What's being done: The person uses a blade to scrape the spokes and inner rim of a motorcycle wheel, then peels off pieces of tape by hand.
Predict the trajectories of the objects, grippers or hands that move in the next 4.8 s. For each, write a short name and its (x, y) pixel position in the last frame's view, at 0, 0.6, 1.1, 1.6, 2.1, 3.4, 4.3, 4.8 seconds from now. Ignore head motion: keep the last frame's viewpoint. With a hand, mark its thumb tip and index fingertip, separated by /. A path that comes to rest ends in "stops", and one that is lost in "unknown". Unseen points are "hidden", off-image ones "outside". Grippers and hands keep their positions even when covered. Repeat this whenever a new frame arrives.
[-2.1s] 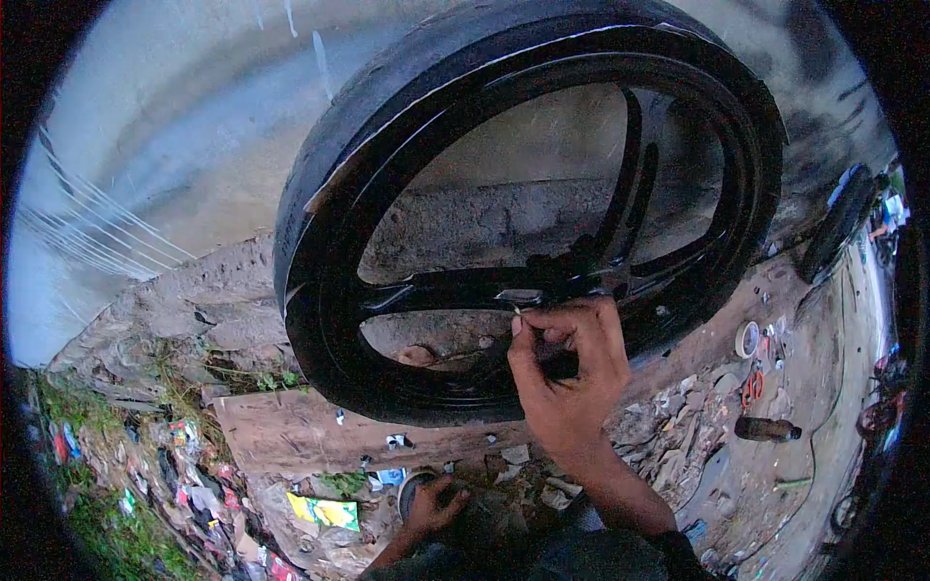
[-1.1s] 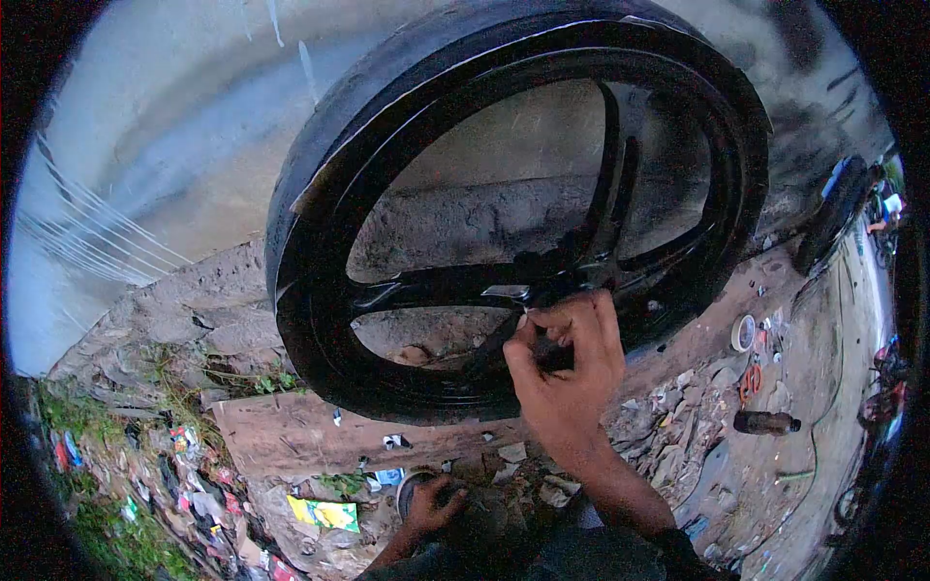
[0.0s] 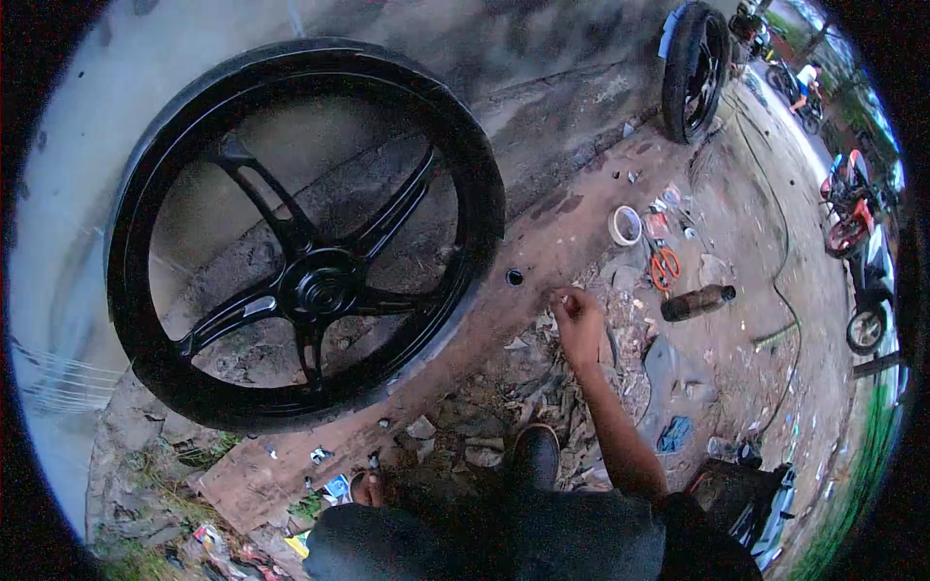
small metal blade: hidden hidden (402, 423) (360, 338) (319, 264) (309, 259) stops
small black-painted tape piece: (559, 296) (541, 309) hidden hidden hidden hidden hidden hidden
left hand: (375, 469)/(376, 463) (400, 437)/(412, 440) (383, 419)/(409, 400) (342, 381)/(350, 360) (336, 329)/(304, 275) stops
right hand: (556, 302)/(561, 297) (541, 312)/(548, 312) (413, 455)/(403, 406) (368, 360)/(360, 361) (329, 266)/(333, 294) (321, 256)/(326, 287) stops

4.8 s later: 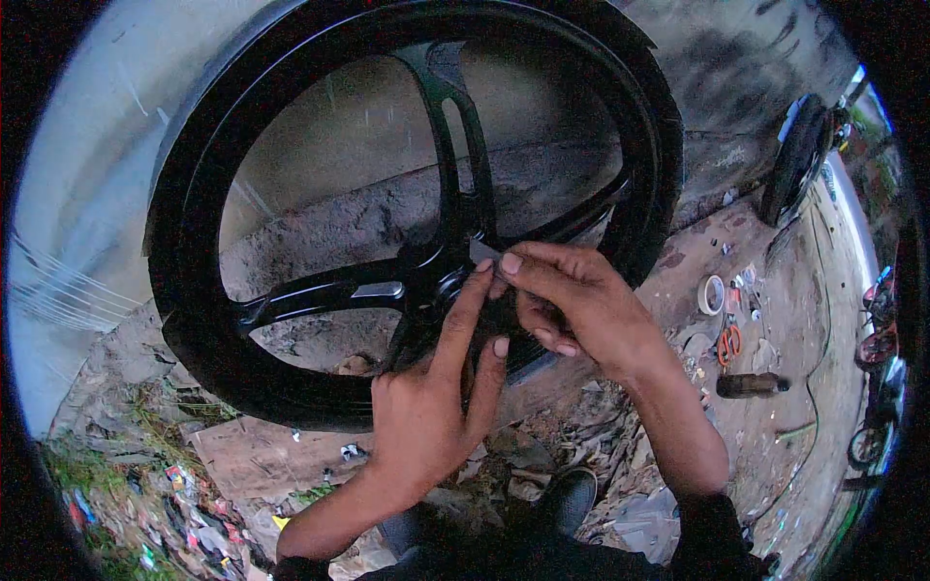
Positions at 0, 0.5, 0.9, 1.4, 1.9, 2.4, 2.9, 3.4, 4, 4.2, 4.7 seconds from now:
small metal blade: (487, 254) (487, 256) (486, 253) (487, 256) (486, 257) (556, 311) (563, 376) (503, 262) (490, 259) stops
left hand: (495, 349)/(472, 268) (489, 349)/(470, 271) (489, 350)/(469, 269) (495, 348)/(472, 268) (489, 347)/(471, 269) (453, 336)/(446, 304) (474, 283)/(468, 252) (465, 306)/(470, 248) (469, 287)/(478, 236) stops
right hand: (512, 255)/(497, 295) (507, 267)/(495, 293) (506, 265)/(494, 291) (513, 262)/(499, 299) (511, 266)/(496, 293) (571, 324)/(553, 346) (580, 386)/(560, 398) (527, 269)/(497, 296) (518, 261)/(488, 295) (516, 262)/(489, 295) (516, 269)/(492, 292)

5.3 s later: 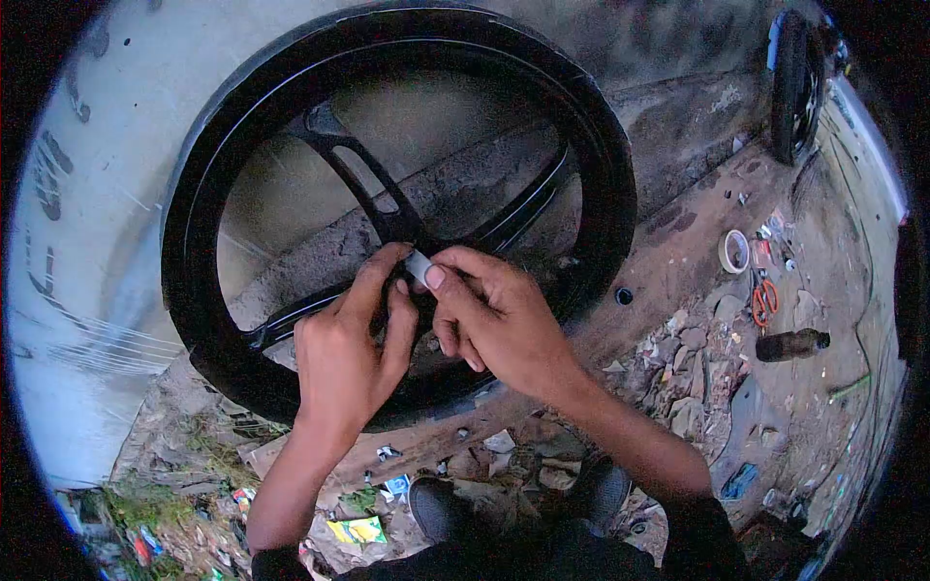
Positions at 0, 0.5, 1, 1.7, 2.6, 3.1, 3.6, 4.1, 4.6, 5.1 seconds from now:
left hand: (399, 290)/(397, 250) (397, 293)/(396, 252) (374, 301)/(366, 251) (384, 307)/(374, 257) (405, 306)/(392, 254) (415, 303)/(398, 254) (414, 299)/(397, 249) (403, 295)/(391, 247) (401, 278)/(382, 250) (402, 262)/(391, 238)
right hand: (434, 277)/(425, 291) (433, 278)/(424, 290) (447, 276)/(442, 296) (437, 261)/(440, 291) (433, 257)/(441, 286) (436, 259)/(446, 288) (439, 255)/(438, 282) (444, 263)/(443, 293) (565, 393)/(545, 415) (586, 478)/(590, 495)

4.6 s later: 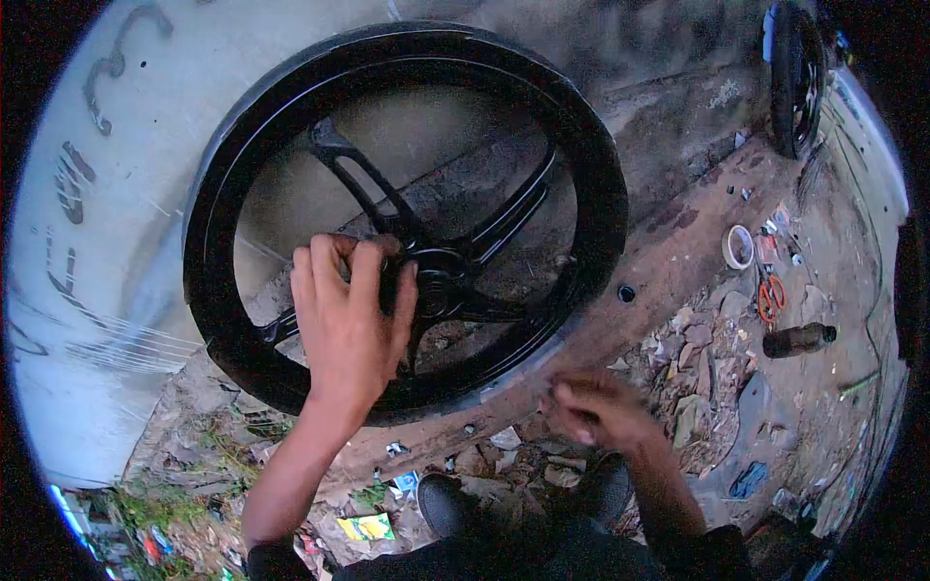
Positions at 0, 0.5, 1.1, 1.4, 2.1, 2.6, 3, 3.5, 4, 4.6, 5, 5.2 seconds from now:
small black-painted tape piece: (403, 237) (408, 235) (408, 238) (405, 241) (394, 225) (379, 221) (375, 214) (276, 183) hidden hidden hidden hidden
left hand: (400, 274)/(381, 249) (401, 259)/(389, 238) (395, 254)/(391, 231) (391, 251)/(383, 229) (380, 235)/(372, 213) (369, 238)/(335, 209) (368, 226)/(345, 203) (270, 195)/(246, 177) (358, 464)/(349, 459) (404, 479)/(417, 484) (397, 480)/(416, 500) (400, 474)/(417, 478)
right hand: (560, 384)/(542, 407) (590, 475)/(593, 492) (584, 484)/(570, 494) (583, 484)/(573, 495) (584, 485)/(577, 497) (585, 485)/(577, 499) (587, 481)/(580, 496) (584, 484)/(573, 493) (595, 480)/(585, 481) (598, 473)/(598, 473) (586, 481)/(587, 481) (581, 488)/(581, 487)

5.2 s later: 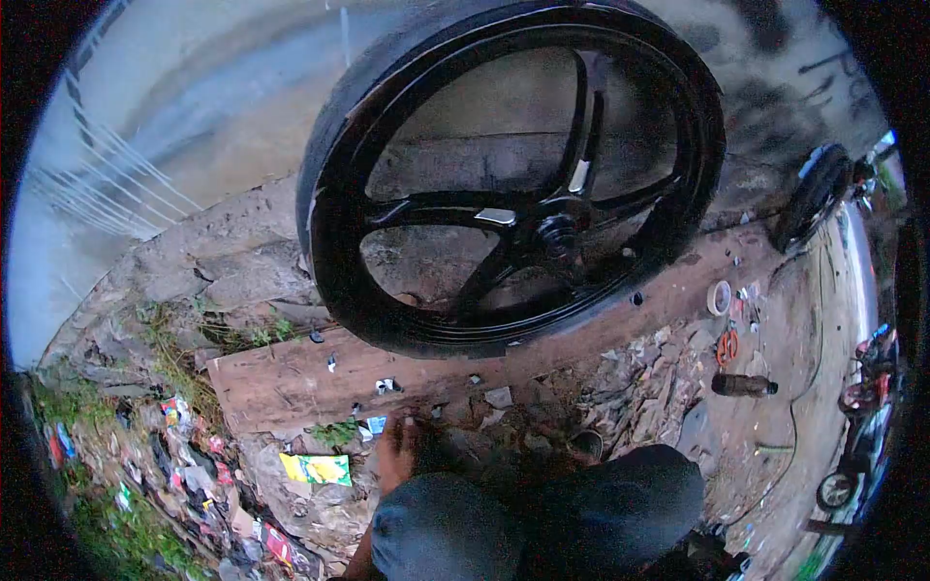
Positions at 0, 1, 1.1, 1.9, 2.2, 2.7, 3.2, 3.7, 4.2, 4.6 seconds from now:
small metal blade: hidden (578, 407) (581, 397) (610, 259) (606, 251) (602, 241) stops
left hand: (405, 415)/(418, 422) (419, 415)/(420, 408) (417, 413)/(414, 404) (420, 399)/(417, 394) (427, 406)/(426, 405) stops
right hand: (547, 460)/(544, 460) (587, 411)/(576, 407) (588, 402)/(577, 398) (621, 269)/(597, 278) (621, 259)/(594, 270) (616, 253)/(590, 261) stops

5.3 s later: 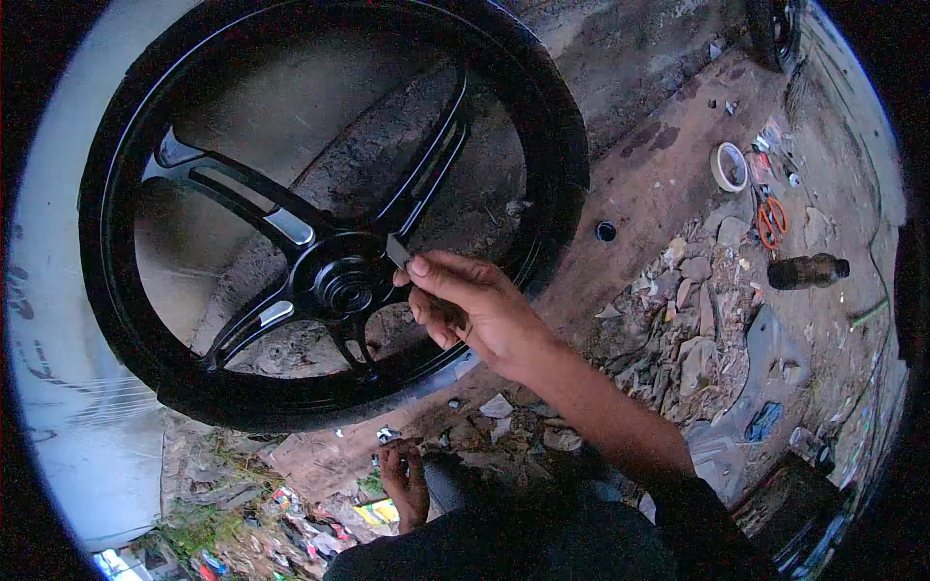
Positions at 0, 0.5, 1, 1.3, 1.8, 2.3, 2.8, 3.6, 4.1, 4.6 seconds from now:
small metal blade: (400, 254) (402, 262) (397, 257) (398, 256) (397, 256) (399, 252) (465, 299) (408, 256) stops
left hand: (413, 453)/(417, 449) (414, 453)/(417, 450) (413, 455)/(414, 449) (408, 446)/(407, 437) (391, 447)/(398, 434) (370, 446)/(372, 440) (359, 292)/(370, 256) (371, 288)/(400, 223) (372, 283)/(403, 228) (375, 289)/(393, 230)
right hand: (422, 261)/(397, 287) (421, 272)/(402, 295) (423, 264)/(399, 287) (424, 262)/(396, 282) (423, 267)/(397, 282) (424, 255)/(398, 277) (485, 309)/(460, 324) (433, 259)/(401, 285) (429, 257)/(397, 281) (433, 260)/(403, 276)

